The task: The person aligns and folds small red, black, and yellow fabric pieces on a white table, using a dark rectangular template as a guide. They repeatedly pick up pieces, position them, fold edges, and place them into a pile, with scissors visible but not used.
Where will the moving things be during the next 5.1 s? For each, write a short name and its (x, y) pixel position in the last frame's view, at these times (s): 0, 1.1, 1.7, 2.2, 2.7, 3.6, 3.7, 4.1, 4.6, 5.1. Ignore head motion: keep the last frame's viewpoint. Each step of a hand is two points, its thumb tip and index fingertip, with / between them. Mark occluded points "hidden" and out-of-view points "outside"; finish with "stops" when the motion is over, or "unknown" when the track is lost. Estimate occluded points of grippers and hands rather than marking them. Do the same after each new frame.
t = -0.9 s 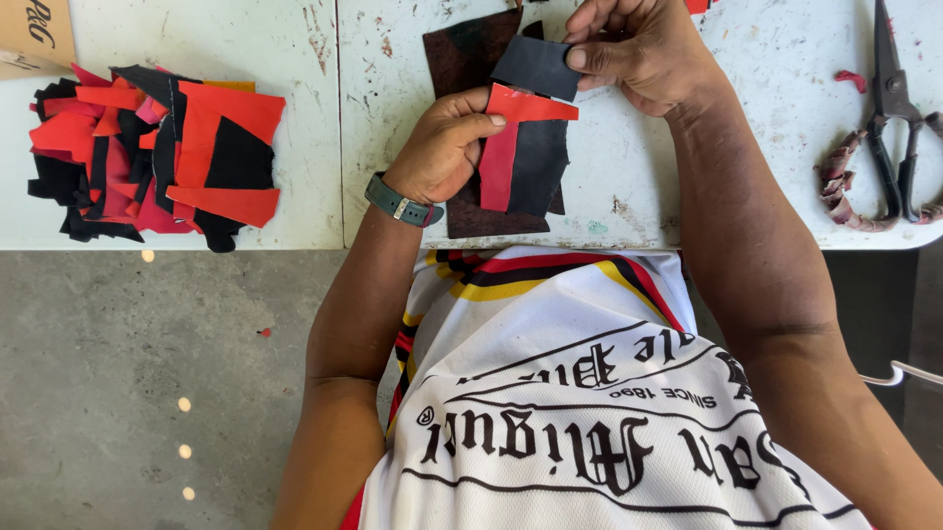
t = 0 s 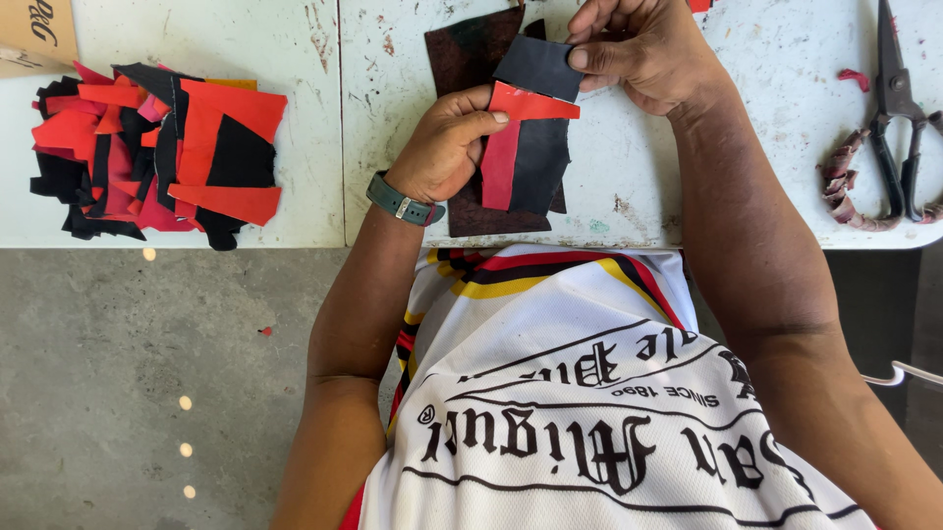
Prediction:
red, orange and black patchwork fabric piece: (529, 125) (530, 124) (529, 125) (527, 137) (511, 120) (535, 67) (533, 67) (535, 84) (531, 24) (554, 13)
left hand: (500, 117)/(520, 102) (503, 114)/(523, 102) (518, 109)/(528, 108) (530, 116)/(532, 119) (522, 100)/(497, 101) outside outside outside (508, 71)/(514, 16) (571, 54)/(568, 18)
right hand: (576, 54)/(574, 33) (578, 54)/(579, 33) (573, 69)/(570, 40) (557, 92)/(555, 69) (561, 98)/(562, 63) (601, 18)/outside (599, 15)/outside (575, 13)/(591, 13) outside (614, 73)/(608, 52)

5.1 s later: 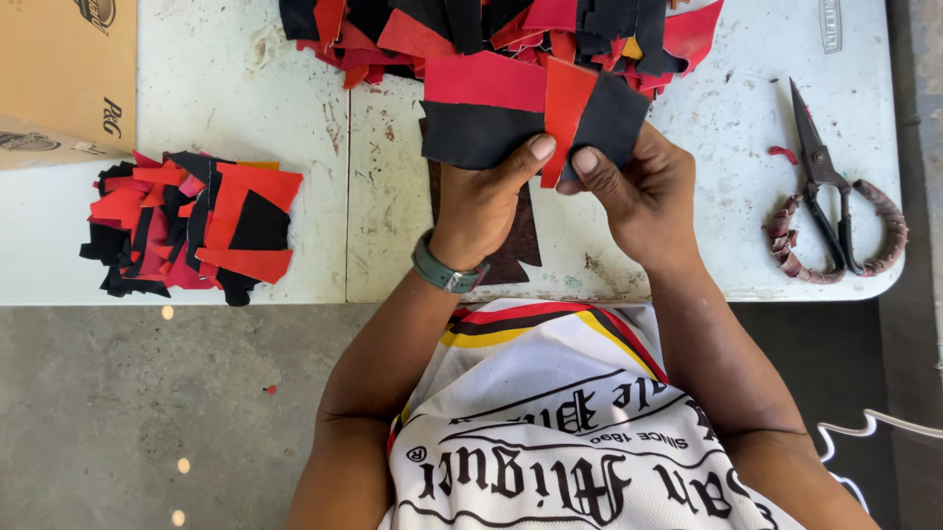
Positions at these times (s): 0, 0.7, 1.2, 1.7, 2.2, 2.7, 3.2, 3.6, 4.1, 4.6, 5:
red, orange and black patchwork fabric piece: (530, 115) (528, 106) (526, 111) (527, 111) (528, 118) (519, 118) (525, 130) (520, 112) (492, 127) (489, 194) (522, 200)
left hand: (546, 147)/(542, 119) (542, 144)/(538, 128) (547, 150)/(543, 139) (549, 148)/(538, 133) (534, 180)/(530, 124) (536, 151)/(525, 146) (537, 150)/(526, 146) (527, 171)/(519, 141) (516, 142)/(505, 134) (494, 170)/(489, 149) (522, 161)/(513, 155)
right hand: (584, 159)/(578, 143) (581, 155)/(572, 144) (573, 157)/(567, 139) (564, 156)/(558, 144) (568, 186)/(560, 168) (551, 167)/(552, 142) (554, 162)/(550, 163) (550, 176)/(553, 153) (536, 160)/(533, 165) (528, 189)/(531, 185) (538, 153)/(545, 152)

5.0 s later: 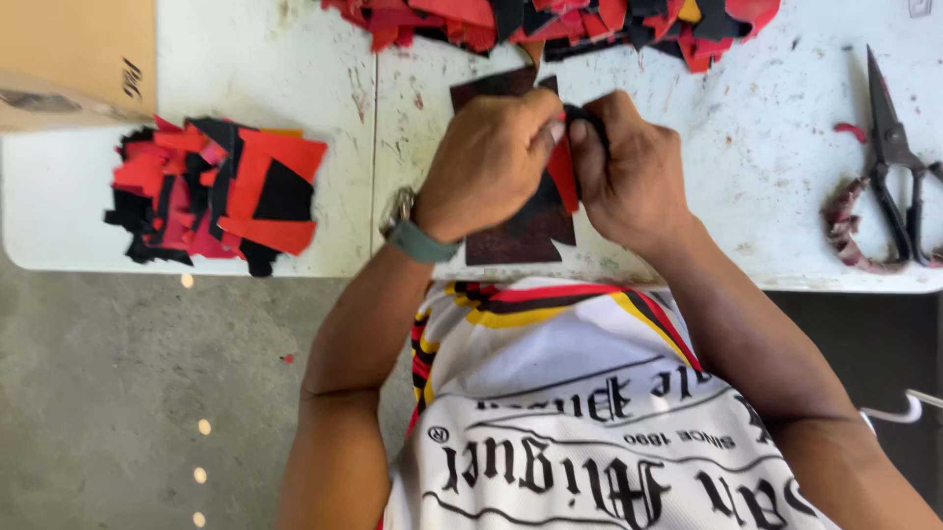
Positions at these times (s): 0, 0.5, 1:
red, orange and black patchwork fabric piece: (554, 174) (539, 155) (539, 153)
left hand: (556, 132)/(547, 125) (547, 176)/(546, 130) (546, 173)/(547, 130)

